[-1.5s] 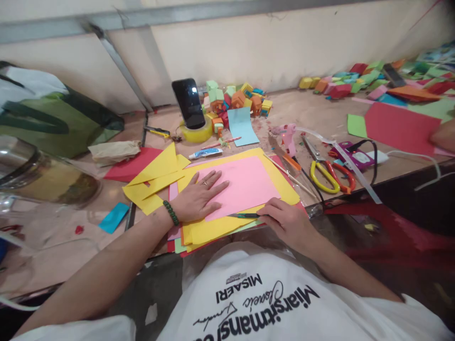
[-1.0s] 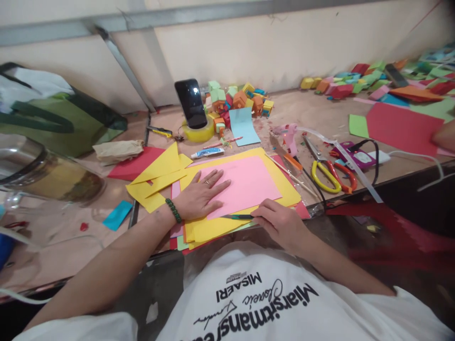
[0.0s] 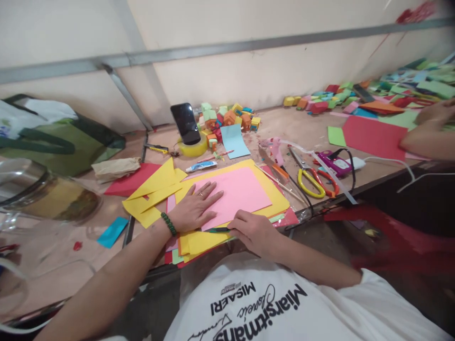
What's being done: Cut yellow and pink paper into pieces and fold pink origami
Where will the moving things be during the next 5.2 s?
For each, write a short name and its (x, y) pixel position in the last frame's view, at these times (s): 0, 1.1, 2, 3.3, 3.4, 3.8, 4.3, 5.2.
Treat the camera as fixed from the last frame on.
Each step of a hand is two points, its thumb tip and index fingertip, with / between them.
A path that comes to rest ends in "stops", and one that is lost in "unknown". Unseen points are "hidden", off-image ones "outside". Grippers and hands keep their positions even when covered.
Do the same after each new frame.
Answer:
green craft knife: (221, 230) (279, 181) (285, 189) stops
pink paper sheet: (231, 196) (231, 196) (232, 193) (237, 204) (237, 203) (234, 201) (231, 200) (247, 198)
left hand: (218, 213)/(223, 192) (223, 220)/(227, 207) (233, 214)/(240, 212) (225, 209)/(223, 219) (225, 209)/(222, 218) (228, 208)/(227, 215) (231, 205)/(224, 213) (240, 193)/(239, 200)
right hand: (231, 229)/(231, 232) (281, 188)/(277, 182) (270, 203)/(261, 201) (244, 198)/(245, 183) (240, 199)/(243, 185) (234, 199)/(237, 188) (236, 200)/(242, 203) (240, 187)/(248, 170)

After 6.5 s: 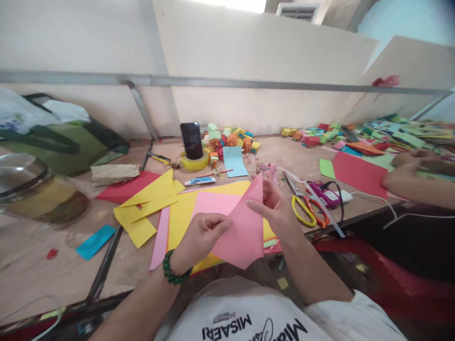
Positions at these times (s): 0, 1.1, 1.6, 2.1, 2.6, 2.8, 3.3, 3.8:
pink paper sheet: (242, 227) (228, 240) (233, 244) (232, 242) (232, 248) (229, 252) (229, 247) (226, 246)
left hand: (235, 222)/(227, 239) (229, 226)/(219, 236) (226, 230)/(220, 239) (226, 233)/(219, 242) (228, 234)/(218, 243) (231, 233)/(215, 243) (230, 232)/(217, 244) (222, 235)/(212, 247)
right hand: (245, 202)/(249, 180) (263, 204)/(270, 180) (262, 203)/(265, 182) (261, 206)/(267, 181) (266, 204)/(268, 184) (267, 201)/(270, 183) (265, 204)/(272, 183) (267, 205)/(268, 186)

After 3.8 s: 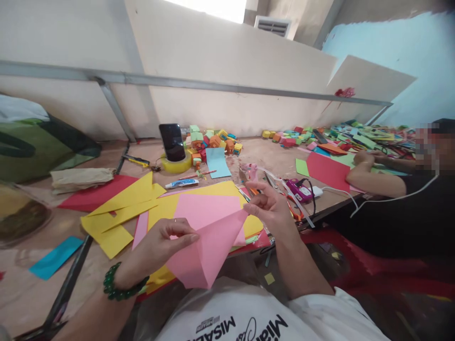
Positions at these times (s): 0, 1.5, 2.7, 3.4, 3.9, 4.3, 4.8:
pink paper sheet: (206, 246) (199, 212) (196, 211) (195, 214) (195, 216) (194, 217) (193, 219)
left hand: (202, 236)/(193, 249) (215, 244)/(209, 218) (207, 249)/(203, 224) (207, 248)/(206, 227) (209, 248)/(205, 227) (211, 270)/(202, 237) (210, 273)/(195, 243)
right hand: (244, 203)/(246, 185) (207, 204)/(207, 193) (208, 205)/(209, 194) (206, 208)/(206, 197) (206, 209)/(206, 200) (208, 210)/(206, 200) (202, 219)/(198, 223)

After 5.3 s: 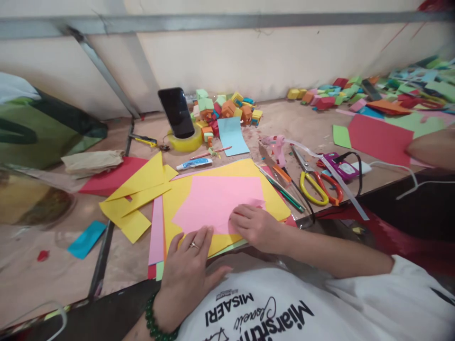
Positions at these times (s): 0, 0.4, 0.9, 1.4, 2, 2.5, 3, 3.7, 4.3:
pink paper sheet: (213, 204) (218, 202) (218, 204) (220, 198) (254, 249) (252, 227) (220, 197) (218, 204) (218, 207)
left hand: (229, 261)/(212, 229) (225, 258)/(214, 228) (215, 250)/(212, 224) (226, 214)/(230, 220) (245, 204)/(217, 221) (237, 212)/(223, 218) (203, 230)/(215, 220) (207, 254)/(205, 234) (201, 252)/(203, 231)
right hand: (236, 228)/(235, 231) (267, 214)/(259, 218) (262, 207)/(257, 205) (259, 214)/(254, 201) (278, 192)/(264, 158) (269, 175)/(268, 150) (317, 169)/(297, 165) (263, 214)/(258, 211) (222, 202)/(226, 195)

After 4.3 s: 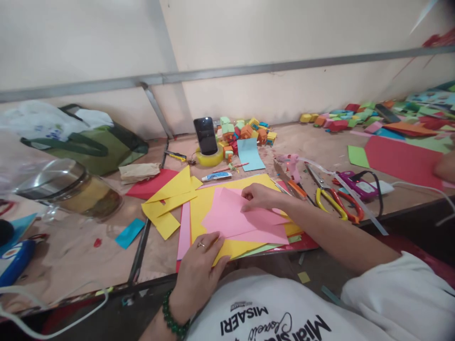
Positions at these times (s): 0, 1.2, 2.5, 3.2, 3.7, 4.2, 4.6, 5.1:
left hand: (224, 252)/(226, 233) (229, 219)/(210, 227) (227, 218)/(215, 229) (227, 220)/(215, 228) stops
right hand: (241, 211)/(244, 205) (261, 219)/(260, 210) (262, 216)/(260, 195) (262, 215)/(261, 195) stops

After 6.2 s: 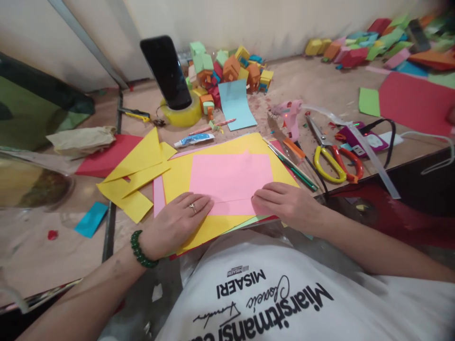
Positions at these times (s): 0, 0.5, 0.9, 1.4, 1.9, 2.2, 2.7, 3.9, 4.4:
green craft knife: (291, 167) (291, 167) (291, 167) (286, 164) (279, 171) (281, 172) (285, 203) (273, 204) (266, 206)
pink paper sheet: (227, 180) (225, 176) (226, 178) (233, 183) (236, 186) (240, 189) (236, 189) (234, 183) (234, 183)
left hand: (199, 212)/(215, 206) (198, 215)/(211, 205) (194, 215)/(208, 206) (237, 203)/(236, 171) (240, 195)/(229, 178) (238, 181)/(230, 183) (249, 201)/(257, 181) (249, 198)/(256, 178) (251, 197)/(256, 177)
right hand: (264, 203)/(257, 205) (244, 210)/(241, 208) (272, 203)/(264, 209) (292, 176)/(293, 173) (298, 179)/(296, 180) (304, 183)/(295, 184) (298, 205)/(291, 204) (295, 206)/(282, 204) (290, 208)/(277, 205)

